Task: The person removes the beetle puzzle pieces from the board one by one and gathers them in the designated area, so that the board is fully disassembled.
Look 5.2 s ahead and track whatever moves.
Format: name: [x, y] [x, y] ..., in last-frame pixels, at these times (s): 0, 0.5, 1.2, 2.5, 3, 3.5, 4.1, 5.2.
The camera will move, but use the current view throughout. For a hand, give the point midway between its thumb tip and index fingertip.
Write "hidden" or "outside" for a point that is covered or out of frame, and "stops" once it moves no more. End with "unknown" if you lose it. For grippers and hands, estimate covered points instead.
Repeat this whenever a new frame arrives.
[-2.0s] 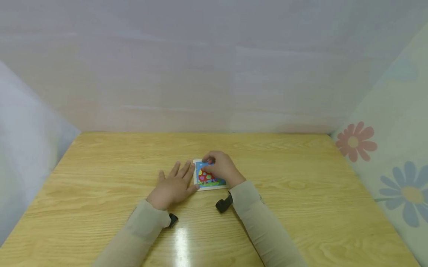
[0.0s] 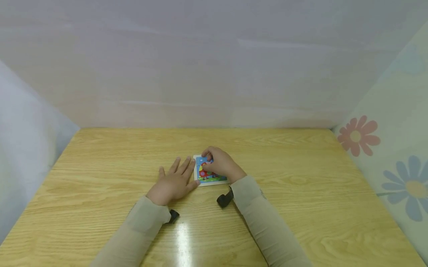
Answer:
blue corner puzzle piece with red and yellow tab: [201, 161] [201, 160] [202, 159] [232, 147] [241, 144] [240, 144] hidden [240, 143]
right hand: [196, 162] [197, 161] [197, 160] [229, 143] [238, 140] [237, 141] [231, 143] [205, 160]

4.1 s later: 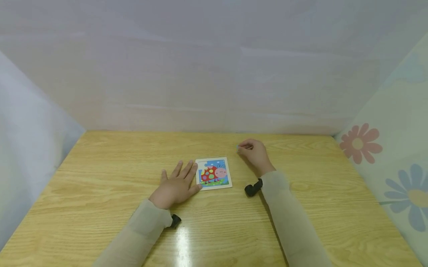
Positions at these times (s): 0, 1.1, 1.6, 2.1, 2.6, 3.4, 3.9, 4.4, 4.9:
right hand: [232, 148] [206, 164] [206, 165] [207, 165] [208, 167] [208, 165] [208, 164] stops

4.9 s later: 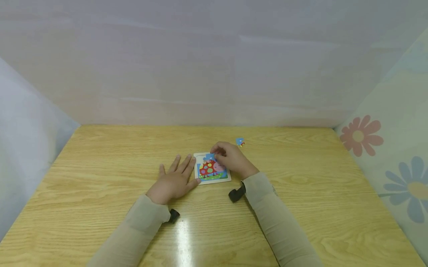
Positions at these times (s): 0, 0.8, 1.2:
blue sky puzzle piece with red edge: [210, 157] [224, 146] hidden
right hand: [207, 155] [222, 144] unknown

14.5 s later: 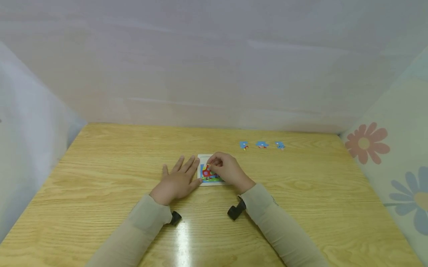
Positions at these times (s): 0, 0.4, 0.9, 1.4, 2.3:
red spotted puzzle piece with blue edge: [206, 169] [206, 168] [209, 163] [228, 160] hidden
right hand: [203, 166] [203, 164] [207, 161] [225, 156] unknown

